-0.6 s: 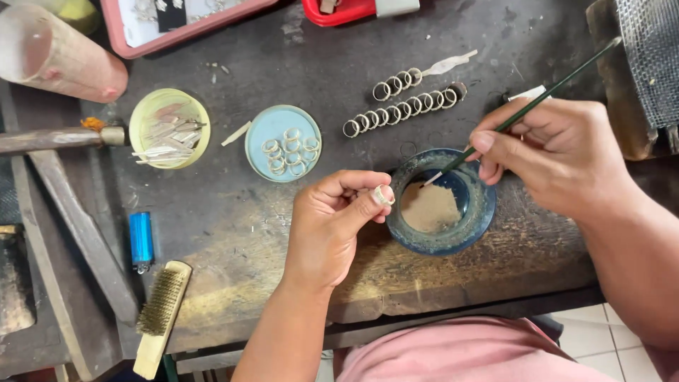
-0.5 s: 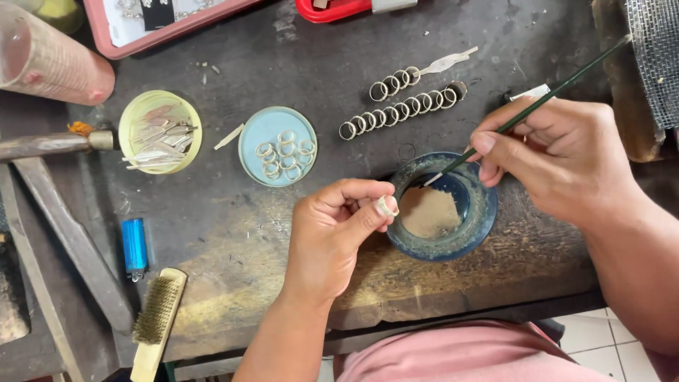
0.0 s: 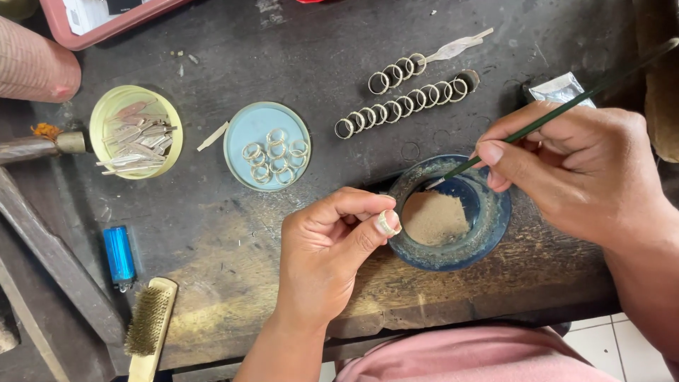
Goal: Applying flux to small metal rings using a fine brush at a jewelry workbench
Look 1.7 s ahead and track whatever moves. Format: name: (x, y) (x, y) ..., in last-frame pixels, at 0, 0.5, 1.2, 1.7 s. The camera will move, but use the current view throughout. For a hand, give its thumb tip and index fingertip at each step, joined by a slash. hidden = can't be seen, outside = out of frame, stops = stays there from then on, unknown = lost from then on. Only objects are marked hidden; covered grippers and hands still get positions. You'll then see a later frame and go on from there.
small silver ring: (387, 224) (394, 223) (406, 234) (406, 235)
fine green-handled brush: (552, 115) (562, 117) (589, 238) (583, 245)
left hand: (395, 222)/(393, 206) (400, 222)/(396, 204) (413, 230)/(411, 219) (413, 231)/(412, 221)
right hand: (484, 143)/(482, 149) (492, 144)/(492, 149) (539, 239)/(526, 225) (542, 244)/(532, 230)

